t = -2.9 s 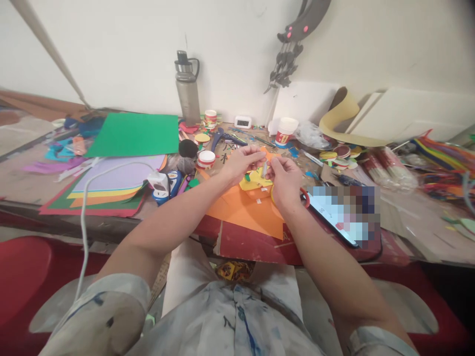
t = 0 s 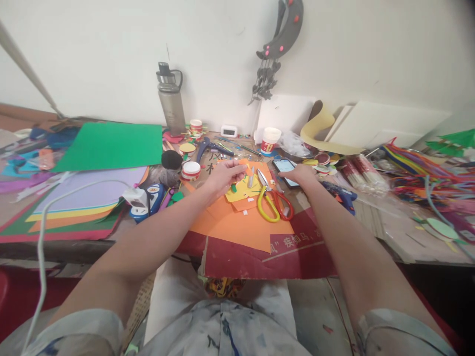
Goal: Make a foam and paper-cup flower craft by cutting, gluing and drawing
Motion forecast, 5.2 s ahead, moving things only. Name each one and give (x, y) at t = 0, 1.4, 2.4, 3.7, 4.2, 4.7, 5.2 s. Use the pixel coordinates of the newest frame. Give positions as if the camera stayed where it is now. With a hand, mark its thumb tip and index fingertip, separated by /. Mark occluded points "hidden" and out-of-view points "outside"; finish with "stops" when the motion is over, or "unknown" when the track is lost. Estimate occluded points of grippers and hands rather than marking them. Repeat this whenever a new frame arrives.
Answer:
blue hot glue gun with orange trigger: (342, 196) (342, 196) (342, 196) (342, 196) (342, 196) (347, 180) (355, 155)
paper-cup flower craft with yellow disc and green tabs: (241, 186) (241, 186) (241, 186) (246, 167) (239, 160) (242, 172) (245, 161)
small orange foam strip: (246, 167) (240, 158) (251, 175) hidden (257, 196) stops
left hand: (252, 167)/(242, 171) (242, 158)/(235, 163) (256, 182)/(247, 177) (243, 171)/(241, 163) (245, 166)/(233, 157) (250, 176)/(237, 168) (247, 167)/(238, 161)
right hand: (277, 174)/(296, 170) (269, 203)/(273, 189) (250, 175)/(254, 178) (257, 174)/(256, 164) (339, 181)/(344, 185) unknown

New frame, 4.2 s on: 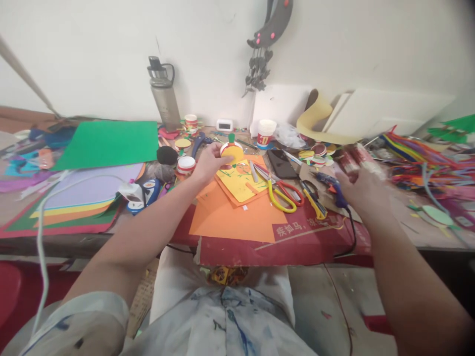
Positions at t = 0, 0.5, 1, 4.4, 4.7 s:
blue hot glue gun with orange trigger: (335, 187) (338, 170) (342, 144) hidden hidden
paper-cup flower craft with yellow disc and green tabs: (232, 153) (236, 165) (237, 154) (224, 143) (226, 146)
left hand: (238, 160)/(226, 151) (244, 169)/(231, 162) (239, 160)/(231, 154) (228, 151)/(219, 142) (229, 153)/(220, 144)

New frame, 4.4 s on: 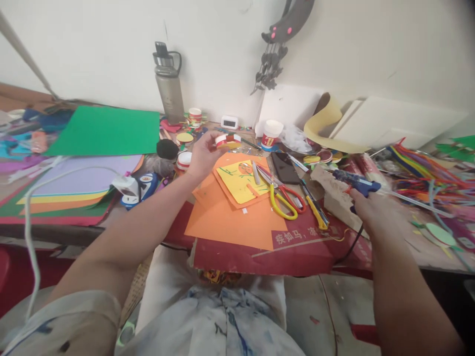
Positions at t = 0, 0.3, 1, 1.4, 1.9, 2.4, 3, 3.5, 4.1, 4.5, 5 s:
paper-cup flower craft with yellow disc and green tabs: (228, 141) (230, 145) (233, 148) (235, 150) (235, 151) (236, 161) (245, 169) stops
small orange foam strip: (252, 190) (252, 190) (252, 190) (252, 190) (252, 185) (267, 155) (261, 164) (259, 165) (262, 164) (267, 160) (268, 158)
left hand: (231, 150)/(222, 140) (232, 152)/(224, 142) (234, 156)/(228, 145) (236, 158)/(229, 146) (238, 159)/(231, 149) (241, 172)/(237, 160) (244, 175)/(241, 168) (244, 173)/(240, 166) (245, 177)/(240, 162) (250, 178)/(243, 164) (253, 174)/(245, 164)

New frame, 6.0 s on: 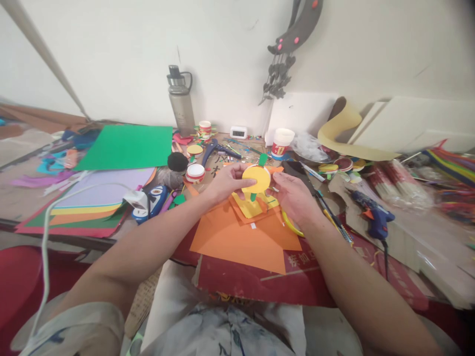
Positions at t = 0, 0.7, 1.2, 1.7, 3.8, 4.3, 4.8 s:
blue hot glue gun with orange trigger: (376, 214) (376, 214) (376, 214) (376, 214) hidden (308, 193) (306, 194)
paper-cup flower craft with yellow disc and green tabs: (256, 179) (256, 175) (254, 179) (250, 169) (253, 176) stops
small orange foam strip: (277, 170) (269, 174) (272, 182) (267, 163) hidden hidden hidden
left hand: (263, 186)/(253, 176) (259, 187)/(250, 172) (257, 187)/(250, 176) (256, 175)/(246, 166) (244, 177)/(253, 175) stops
right hand: (270, 173)/(269, 180) (268, 180)/(268, 168) (266, 188)/(259, 178) (268, 179)/(269, 169) unknown

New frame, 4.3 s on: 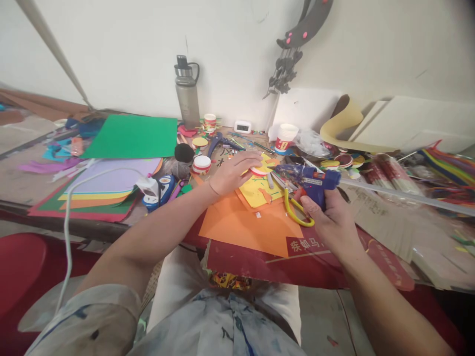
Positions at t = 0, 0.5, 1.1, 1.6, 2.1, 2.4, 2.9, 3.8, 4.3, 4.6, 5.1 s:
blue hot glue gun with orange trigger: (313, 182) (311, 183) (311, 183) (390, 194) (385, 206) (382, 212) stops
paper-cup flower craft with yellow disc and green tabs: (260, 167) (260, 168) (259, 168) (254, 157) (250, 154) (251, 156) (253, 159) (263, 172) stops
small orange foam strip: (266, 195) (266, 195) (266, 195) (266, 195) (266, 195) (266, 195) (266, 195) (289, 160) (281, 166) (276, 169) (273, 171)
left hand: (252, 170)/(262, 167) (252, 169)/(260, 169) (250, 168)/(260, 167) (248, 163)/(252, 154) (247, 161)/(248, 152) (247, 163)/(250, 155) (248, 166)/(253, 157) (255, 174)/(262, 171) stops
right hand: (299, 194)/(300, 187) (298, 195)/(298, 186) (297, 198)/(298, 188) (361, 197)/(359, 196) unknown

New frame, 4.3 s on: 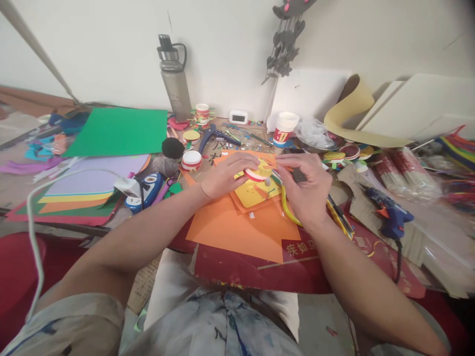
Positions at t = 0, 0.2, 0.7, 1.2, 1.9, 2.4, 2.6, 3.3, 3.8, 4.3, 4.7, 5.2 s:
small orange foam strip: hidden hidden hidden hidden hidden (282, 176) (278, 160) stops
small orange foam strip: (275, 163) (269, 166) (266, 168) hidden hidden (262, 149) (252, 140) (246, 149) (245, 154) (241, 152) stops
left hand: (249, 175)/(257, 171) (249, 176)/(258, 172) (249, 175)/(258, 170) (250, 175)/(257, 169) (261, 179)/(255, 168) (261, 176)/(254, 167) (259, 168)/(250, 161) (258, 160)/(246, 159) (251, 149)/(246, 159) (252, 154)/(243, 160) stops
right hand: (277, 165)/(272, 168) (273, 168)/(268, 170) (270, 171)/(264, 174) (268, 177)/(261, 165) (267, 170)/(265, 168) unknown

